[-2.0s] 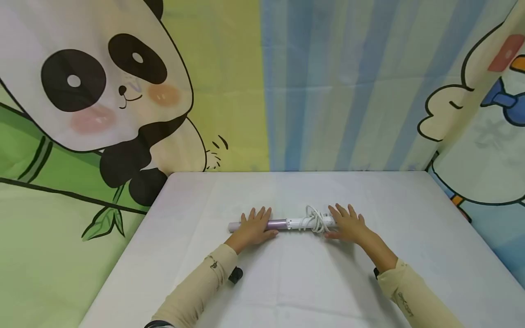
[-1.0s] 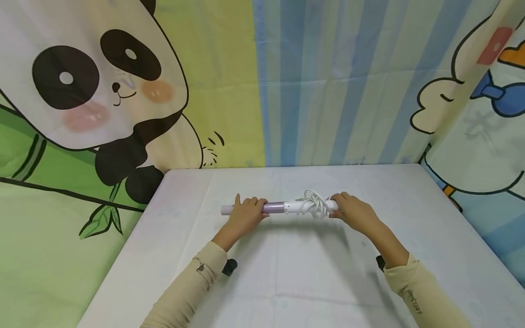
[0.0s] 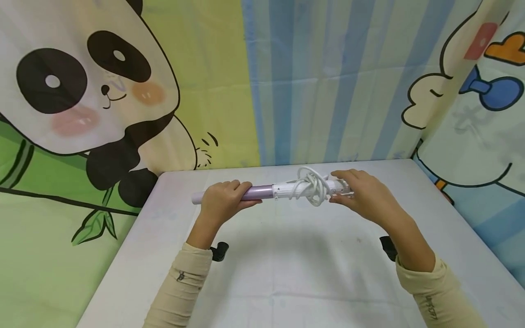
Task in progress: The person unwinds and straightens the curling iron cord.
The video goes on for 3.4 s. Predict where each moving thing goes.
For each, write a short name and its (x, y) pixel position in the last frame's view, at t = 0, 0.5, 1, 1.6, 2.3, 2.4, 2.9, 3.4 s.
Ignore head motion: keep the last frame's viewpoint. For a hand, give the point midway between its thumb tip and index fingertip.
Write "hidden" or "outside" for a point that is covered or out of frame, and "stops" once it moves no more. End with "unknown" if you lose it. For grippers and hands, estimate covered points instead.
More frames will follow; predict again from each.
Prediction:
right hand: (331, 190) (370, 174) (368, 185) (361, 186) (351, 191) (349, 190) (347, 189) (354, 185)

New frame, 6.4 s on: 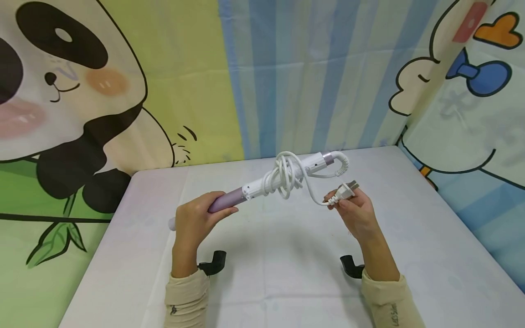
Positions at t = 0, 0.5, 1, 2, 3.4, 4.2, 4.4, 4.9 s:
white and purple curling iron with cord: (250, 190) (252, 192) (257, 201) (256, 203) (249, 198) (267, 225) (271, 230) (246, 201)
left hand: (228, 205) (229, 207) (235, 212) (233, 213) (227, 211) (243, 233) (246, 235) (224, 213)
right hand: (336, 198) (343, 205) (357, 198) (381, 180) (402, 181) (420, 174) (422, 172) (462, 174)

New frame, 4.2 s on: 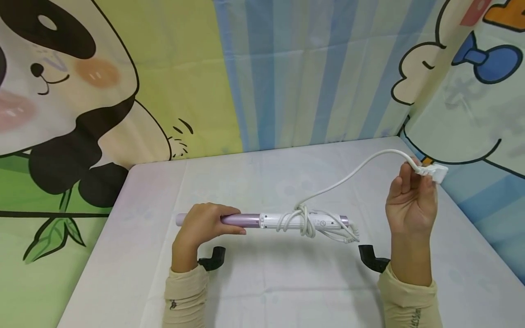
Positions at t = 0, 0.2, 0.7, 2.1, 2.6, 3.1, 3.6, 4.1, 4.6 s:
white and purple curling iron with cord: (264, 220) (268, 225) (243, 197) (229, 186) (230, 188) (233, 192) (223, 184) (232, 197) (236, 204)
left hand: (240, 229) (243, 231) (221, 209) (208, 200) (208, 201) (210, 204) (202, 199) (209, 208) (212, 213)
right hand: (422, 169) (424, 166) (466, 168) (430, 169) (331, 175) (336, 171) (339, 175) (363, 167) (381, 164)

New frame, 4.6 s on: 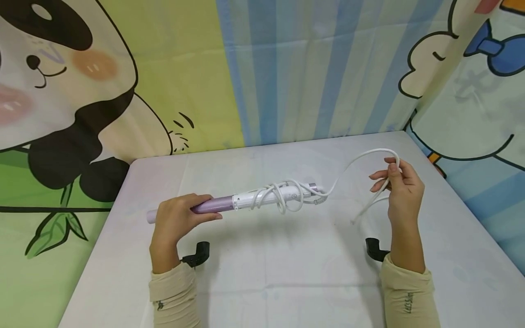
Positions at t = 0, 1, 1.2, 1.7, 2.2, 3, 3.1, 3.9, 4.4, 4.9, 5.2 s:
white and purple curling iron with cord: (237, 201) (231, 202) (222, 191) (192, 172) (203, 175) (227, 180) (231, 181) (233, 186) (226, 183) (213, 179) (221, 185)
left hand: (212, 210) (208, 211) (198, 204) (174, 191) (182, 192) (206, 195) (208, 195) (210, 199) (205, 197) (193, 195) (198, 199)
right hand: (387, 161) (399, 162) (401, 162) (382, 169) (360, 174) (292, 177) (288, 180) (313, 173) (327, 170) (334, 171) (336, 171)

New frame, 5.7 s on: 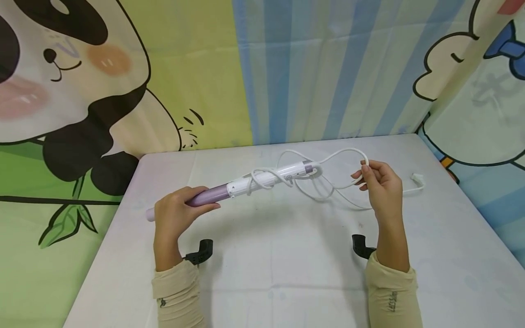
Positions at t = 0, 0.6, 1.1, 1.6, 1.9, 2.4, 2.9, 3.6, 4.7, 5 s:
white and purple curling iron with cord: (232, 189) (212, 174) (209, 174) (216, 182) (230, 199) (216, 184) (179, 166) (183, 166) (241, 177) (241, 179)
left hand: (208, 200) (192, 190) (188, 190) (195, 196) (206, 207) (194, 197) (162, 185) (165, 185) (217, 190) (219, 192)
right hand: (360, 164) (366, 170) (375, 168) (397, 159) (409, 158) (384, 162) (355, 170) (279, 217) (290, 187) (300, 190)

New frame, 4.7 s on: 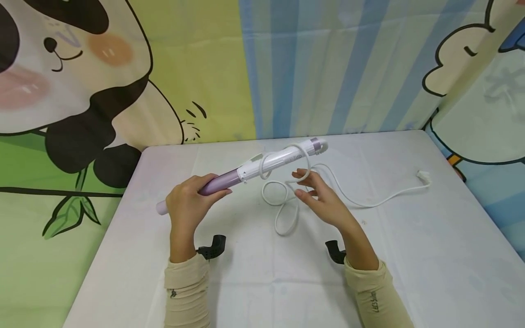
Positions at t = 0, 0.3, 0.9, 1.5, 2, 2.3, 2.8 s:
white and purple curling iron with cord: (244, 172) (244, 175) (241, 180) (231, 168) (249, 195) (242, 196) hidden
left hand: (220, 185) (221, 187) (217, 191) (210, 183) (224, 201) (216, 202) unknown
right hand: (294, 184) (304, 187) (332, 172) (315, 197) (350, 171) (363, 165) unknown

